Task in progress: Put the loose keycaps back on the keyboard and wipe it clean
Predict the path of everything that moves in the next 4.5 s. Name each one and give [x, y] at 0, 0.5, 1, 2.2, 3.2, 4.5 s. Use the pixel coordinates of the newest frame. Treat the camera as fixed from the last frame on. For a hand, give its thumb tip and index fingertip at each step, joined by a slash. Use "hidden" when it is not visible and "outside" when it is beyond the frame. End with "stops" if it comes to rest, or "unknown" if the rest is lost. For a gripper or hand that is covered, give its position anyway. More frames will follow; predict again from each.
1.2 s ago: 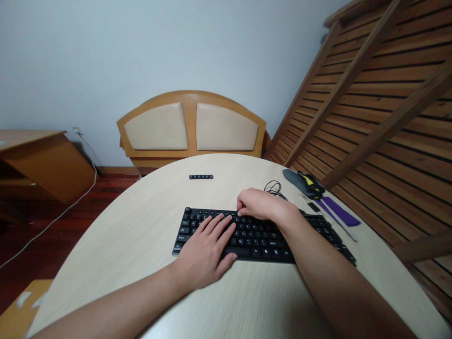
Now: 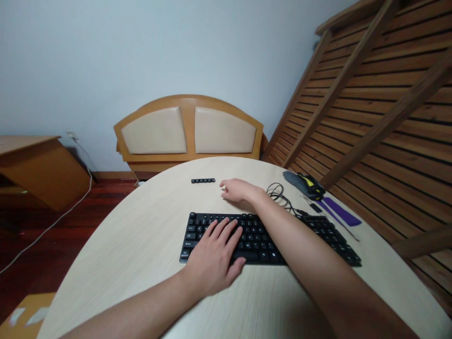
black keycap: [213, 180] [214, 180] [233, 206] [238, 215] [239, 217] hidden
black keycap: [209, 180] [209, 180] [209, 180] [209, 180] [209, 180] [218, 189]
right hand: [224, 195]/[221, 187] [216, 183]/[215, 180] [233, 209]/[232, 208] [239, 217]/[237, 216] [241, 216]/[239, 216] [219, 190]/[219, 187]

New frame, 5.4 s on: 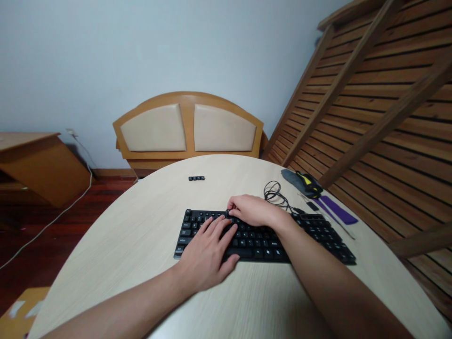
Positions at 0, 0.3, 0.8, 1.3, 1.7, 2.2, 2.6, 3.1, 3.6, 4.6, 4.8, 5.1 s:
black keycap: [190, 179] [190, 179] [190, 179] [190, 179] [190, 179] [190, 179] [186, 181] [197, 209] [199, 213] stops
left hand: [237, 256]/[238, 227] [237, 256]/[237, 228] [237, 256]/[238, 227] [236, 256]/[239, 228] [218, 216]/[220, 211] [189, 182]/[189, 175] [187, 183]/[186, 183] [198, 210]/[199, 212] [199, 213]/[200, 215] stops
right hand: [231, 212]/[229, 212] [231, 212]/[230, 211] [232, 210]/[231, 211] [231, 211]/[228, 212] [232, 215]/[228, 208] [235, 219]/[231, 211] [234, 218]/[230, 210] [234, 219]/[230, 211] stops

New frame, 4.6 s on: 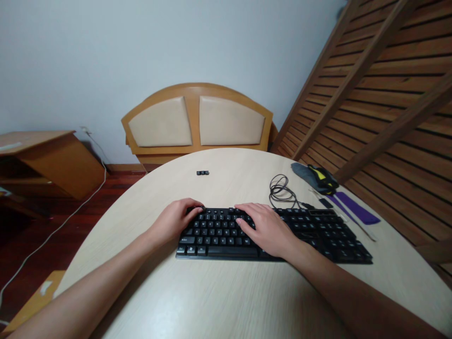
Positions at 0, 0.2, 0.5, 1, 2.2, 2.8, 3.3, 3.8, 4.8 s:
black keycap: [198, 173] [198, 173] [198, 173] [198, 173] [198, 173] [196, 174] [209, 204] [210, 208] [210, 210]
left hand: [202, 209]/[205, 210] [202, 209]/[206, 210] [203, 210]/[206, 209] [200, 216]/[210, 210] [195, 183]/[194, 172] [197, 177]/[198, 174] [209, 204]/[210, 202] [209, 209]/[213, 209] [206, 217]/[214, 212]

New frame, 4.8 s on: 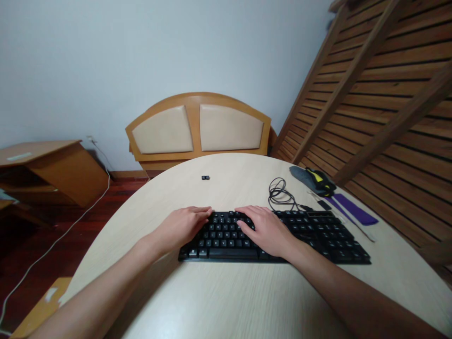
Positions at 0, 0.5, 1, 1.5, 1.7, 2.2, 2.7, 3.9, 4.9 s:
black keycap: [203, 178] [203, 178] [203, 178] [203, 178] [199, 184] [214, 209] [217, 213] [216, 214] hidden
left hand: [207, 220]/[215, 215] [208, 221]/[213, 220] [204, 192]/[205, 190] [203, 180]/[203, 179] [200, 185]/[201, 184] [213, 211]/[215, 209] [214, 215]/[219, 212] [216, 215]/[220, 216] [210, 182]/[213, 179]

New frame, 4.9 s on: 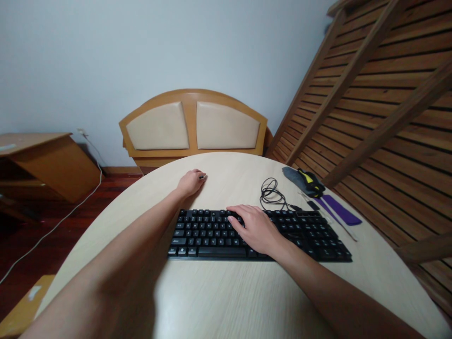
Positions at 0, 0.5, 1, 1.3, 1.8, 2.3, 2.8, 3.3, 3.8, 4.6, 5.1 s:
black keycap: [203, 176] [200, 186] [206, 207] [210, 210] [213, 210] [214, 211] hidden hidden hidden hidden hidden
left hand: [204, 180]/[207, 177] [200, 188]/[202, 186] [207, 211]/[209, 206] [210, 213]/[214, 209] [213, 213]/[218, 210] [213, 214]/[219, 213] [212, 218]/[218, 214] [212, 222]/[218, 214] [214, 222]/[218, 209] [206, 254]/[208, 212] [206, 254]/[208, 213]
right hand: [230, 217]/[226, 211] [230, 216]/[226, 211] [230, 217]/[225, 211] [229, 217]/[225, 211] [229, 217]/[226, 211] [229, 218]/[225, 211] [229, 218]/[225, 210] [230, 218]/[225, 210] [233, 219]/[226, 212] [251, 239]/[244, 218] [342, 206]/[348, 209]

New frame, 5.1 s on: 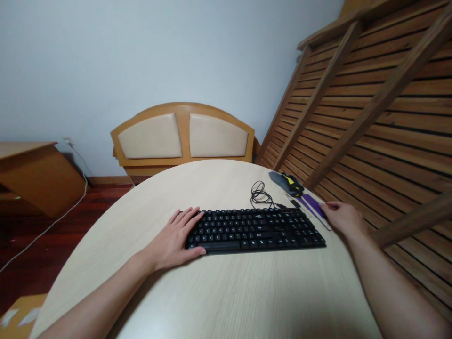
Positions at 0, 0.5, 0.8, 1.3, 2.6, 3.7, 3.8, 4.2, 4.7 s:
purple cloth: [315, 205] [320, 203] [320, 199] [314, 190] [219, 245] [180, 218] [180, 219] [181, 224] [183, 218]
left hand: [204, 251]/[205, 214] [204, 250]/[204, 214] [204, 250]/[203, 213] [203, 239]/[203, 212] [224, 254]/[219, 248] [172, 225]/[184, 223] [172, 223]/[183, 221] [174, 230]/[184, 230] [174, 226]/[187, 225]
right hand: [319, 203]/[324, 205] [323, 201]/[326, 201] [321, 197]/[322, 195] [313, 191]/[316, 189] [231, 258]/[226, 246] [244, 251]/[237, 221] stops

